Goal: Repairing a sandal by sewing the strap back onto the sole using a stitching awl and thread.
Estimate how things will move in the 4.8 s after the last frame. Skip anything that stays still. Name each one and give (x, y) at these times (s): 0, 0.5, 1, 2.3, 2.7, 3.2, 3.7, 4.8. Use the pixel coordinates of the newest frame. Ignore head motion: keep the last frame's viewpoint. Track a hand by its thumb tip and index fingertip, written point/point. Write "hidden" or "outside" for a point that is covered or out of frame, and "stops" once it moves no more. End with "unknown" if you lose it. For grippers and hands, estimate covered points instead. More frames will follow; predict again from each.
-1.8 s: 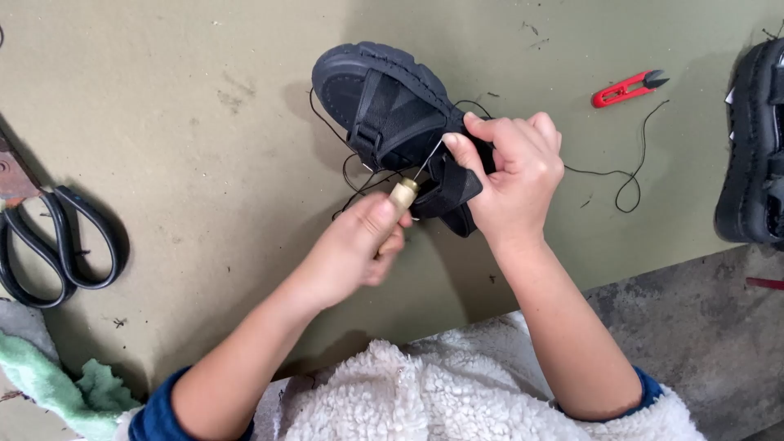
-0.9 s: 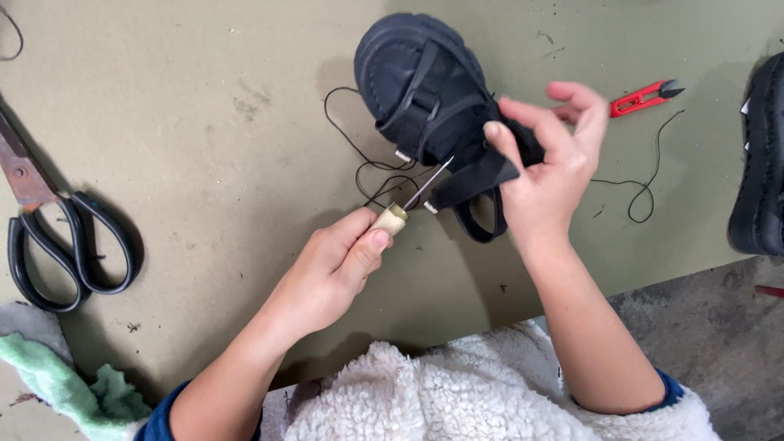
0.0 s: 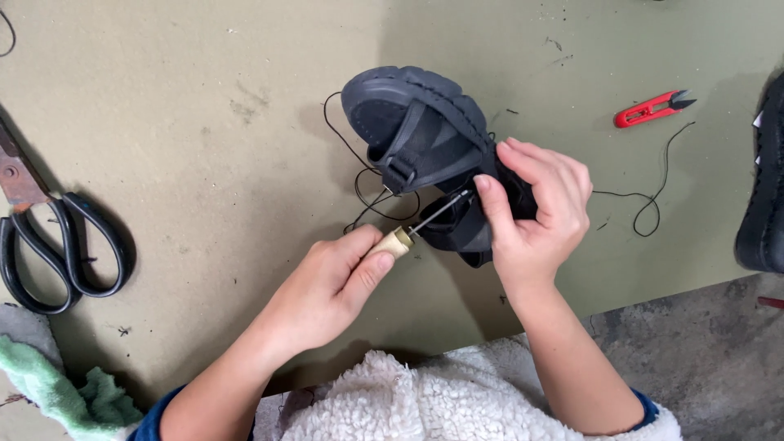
black strapped sandal: (435, 153) (448, 147) (442, 160) (433, 149) (479, 116) (482, 107) stops
wooden-handled stitching awl: (396, 243) (392, 236) (400, 237) hidden hidden (264, 238) (264, 238) (427, 240)
black sewing thread: (361, 178) (361, 178) (363, 174) (240, 177) (294, 120) (254, 135) stops
left hand: (388, 252)/(359, 277) (388, 250)/(362, 273) (392, 248)/(363, 271) (88, 278)/(56, 292) outside (747, 207)/(673, 103) outside/(756, 384) (421, 273)/(434, 230)
right hand: (486, 167)/(502, 154) (496, 170)/(514, 153) (492, 178)/(508, 162) (493, 162)/(498, 148) (550, 134)/(541, 158) unknown

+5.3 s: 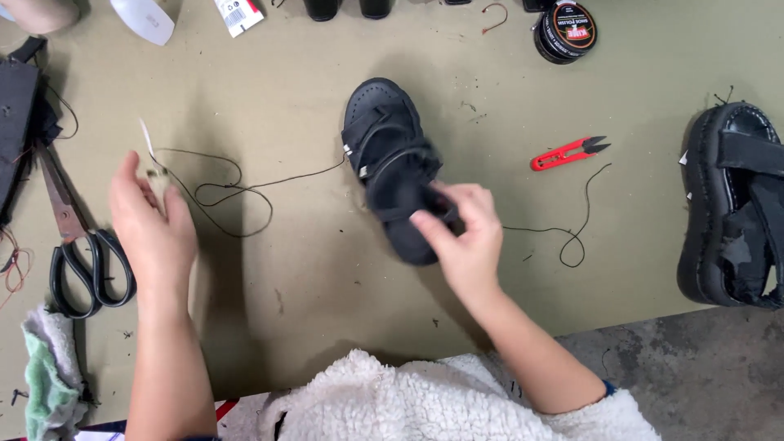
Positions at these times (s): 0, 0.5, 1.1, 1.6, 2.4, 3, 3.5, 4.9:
black strapped sandal: (394, 169) (355, 176) (354, 187) (355, 195) (353, 204) (358, 200) (360, 203) (367, 209)
wooden-handled stitching awl: (156, 178) (162, 146) stops
black sewing thread: (245, 190) (195, 167) (398, 187) (363, 179) (371, 167) (377, 177) (378, 180) (412, 200)
left hand: (166, 188)/(133, 156) (308, 99)/(323, 66) (314, 92)/(326, 100) (325, 89)/(333, 111) (328, 91)/(331, 116) (330, 88)/(328, 116) (329, 87)/(330, 114) (353, 122)/(349, 137)
right hand: (418, 214)/(430, 191) (362, 244)/(354, 235) (380, 206)/(386, 188) (373, 195)/(397, 200) (394, 188)/(384, 175) (390, 190)/(383, 188) (386, 194)/(383, 193) (450, 218)/(448, 238)

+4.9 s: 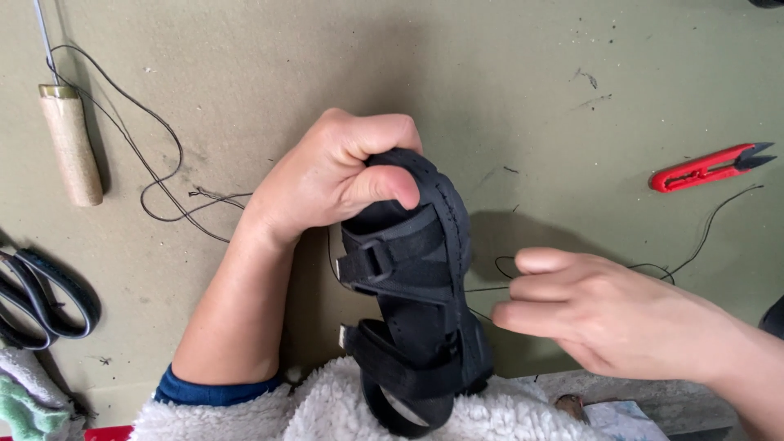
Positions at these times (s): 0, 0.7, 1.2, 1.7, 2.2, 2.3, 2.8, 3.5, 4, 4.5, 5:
black strapped sandal: (414, 288) (432, 301) (441, 319) (442, 356) (433, 410) (433, 413) (420, 405) (309, 423) (287, 379) (332, 314) (339, 300)
black sewing thread: (488, 290) (478, 288) (491, 270) (487, 291) (524, 327) (518, 329) (522, 363) (445, 266) (589, 307) (575, 390) (575, 390)
left hand: (412, 193)/(394, 180) (466, 172)/(422, 196) (468, 160)/(401, 204) (484, 202)/(408, 242) (520, 302)/(451, 299) (524, 304)/(452, 301) (489, 276)/(388, 287) (169, 277)/(242, 259) (113, 243)/(181, 242) (195, 179)/(206, 216) (226, 261)/(284, 202)
right hand: (535, 308)/(526, 335) (511, 294)/(487, 296) (527, 286)/(502, 280) (482, 325)/(501, 326) (581, 392)/(563, 420) (575, 392)/(562, 420) (552, 378)/(534, 363) (513, 302)/(567, 205) (775, 387)/(761, 364) (701, 416)/(700, 357) (375, 333)/(437, 225)

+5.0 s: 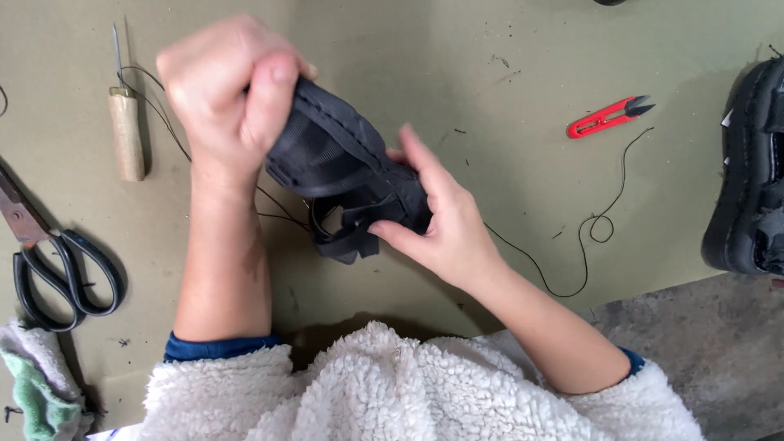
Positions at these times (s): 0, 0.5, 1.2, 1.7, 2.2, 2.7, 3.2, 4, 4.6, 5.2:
black strapped sandal: (343, 165) (314, 146) (330, 136) (324, 138) (334, 130) (331, 127) (321, 137) (318, 147) (320, 129) (316, 136)
black sewing thread: (545, 282) (210, 175) (234, 200) (235, 201) (230, 182) (227, 175) (229, 179) stops
left hand: (284, 52)/(306, 75) (273, 181)/(273, 182) (351, 177)/(332, 171) (355, 171)/(347, 178) (294, 195)/(309, 221) (300, 174)/(289, 218) (317, 172)/(292, 215) (318, 188)/(291, 221) (333, 177)/(315, 180) (335, 157)/(343, 168)
right hand: (372, 226)/(408, 129) (356, 197)/(375, 139) (382, 182)/(399, 142) (378, 182)/(422, 121) (391, 165)/(420, 106) (395, 156)/(426, 98) (375, 165)/(396, 122) (375, 180)/(384, 148) (378, 139)/(383, 137) (376, 142)/(388, 153)

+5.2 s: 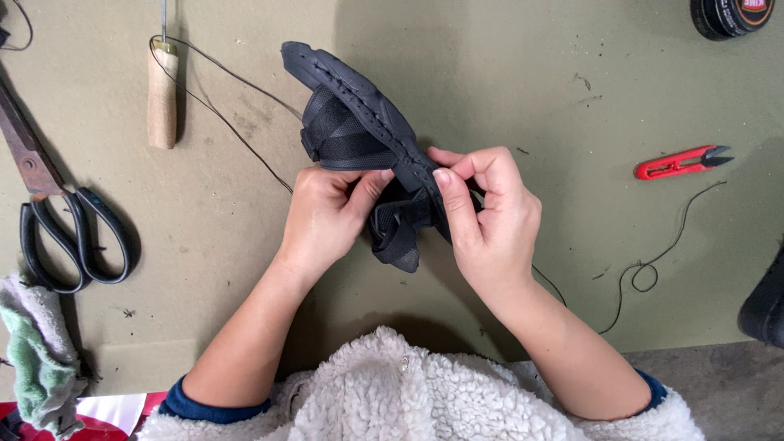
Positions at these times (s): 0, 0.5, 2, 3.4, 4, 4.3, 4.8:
black strapped sandal: (374, 145) (377, 137) (376, 143) (388, 179) (397, 164) (401, 158) (401, 165)
black sewing thread: (267, 167) (270, 170) (262, 159) (582, 332) stops
left hand: (387, 168)/(394, 180) (389, 161)/(399, 162) (382, 163)/(382, 161) (354, 118)/(370, 77) (390, 162)/(385, 156) (402, 177)/(385, 158) (398, 157)/(384, 165)
right hand: (443, 166)/(452, 181) (455, 155)/(462, 170) (442, 205)/(459, 230) (430, 244)/(482, 193) (395, 230)/(431, 168) stops

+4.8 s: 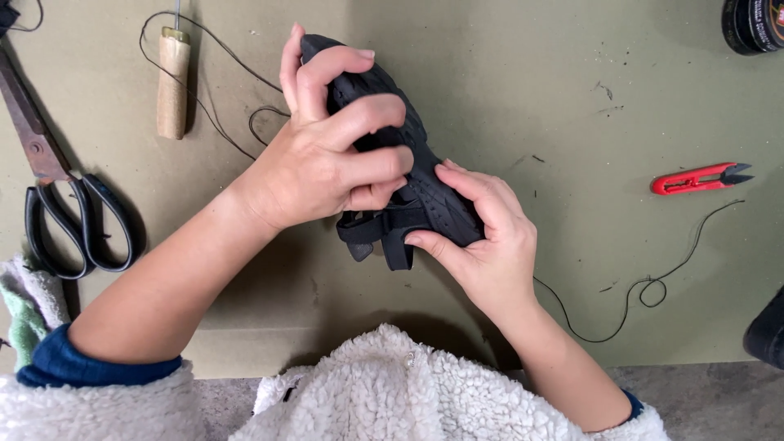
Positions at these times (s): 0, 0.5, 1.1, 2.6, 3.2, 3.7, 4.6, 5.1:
black strapped sandal: (410, 165) (403, 171) (401, 143) (417, 172) (414, 169) (415, 167) (422, 171) (424, 171)
black sewing thread: (582, 338) (582, 338) (582, 338) (609, 358) (613, 350) (595, 354) (594, 229) (605, 219)
left hand: (408, 158)/(393, 165) (405, 166)/(414, 142) (345, 127)/(287, 42) (373, 163)/(355, 118) stops
right hand: (404, 233)/(440, 173) (407, 236)/(444, 174) (415, 221)/(473, 167) (481, 265)/(478, 233) (479, 262)/(472, 235) (480, 257)/(469, 235) (628, 282)/(630, 188) (747, 319)/(769, 257)

